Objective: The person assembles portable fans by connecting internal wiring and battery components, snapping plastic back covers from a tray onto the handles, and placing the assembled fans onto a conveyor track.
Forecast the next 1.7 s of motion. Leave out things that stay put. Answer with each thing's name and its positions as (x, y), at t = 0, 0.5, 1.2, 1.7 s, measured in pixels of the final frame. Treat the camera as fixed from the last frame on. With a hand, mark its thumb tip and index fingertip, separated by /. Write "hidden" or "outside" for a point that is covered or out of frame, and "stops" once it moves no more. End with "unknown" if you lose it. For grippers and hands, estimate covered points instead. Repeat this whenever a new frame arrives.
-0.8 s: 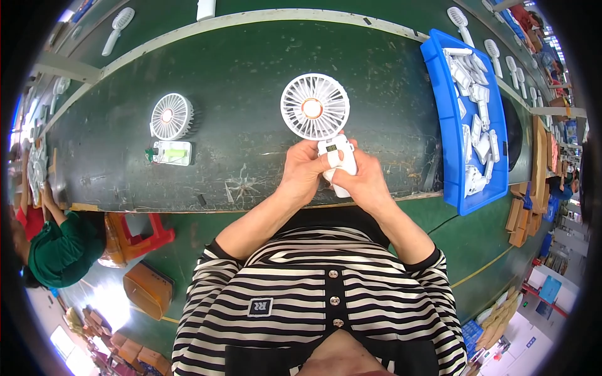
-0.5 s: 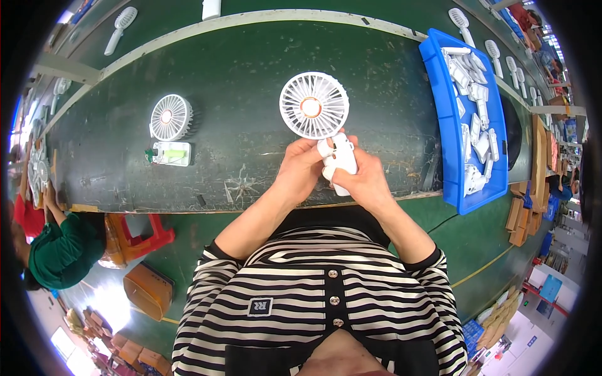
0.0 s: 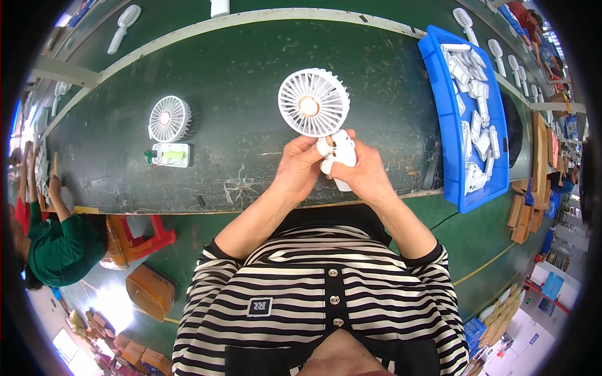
white portable fan with orange center ring: (322, 124) (324, 124) (312, 111) (331, 52)
left hand: (328, 140)/(339, 128) (331, 136)/(341, 132) (325, 129)/(330, 120) (310, 122)/(311, 114)
right hand: (327, 165)/(332, 151) (324, 162)/(327, 147) (323, 157)/(319, 148) (352, 87)/(359, 67)

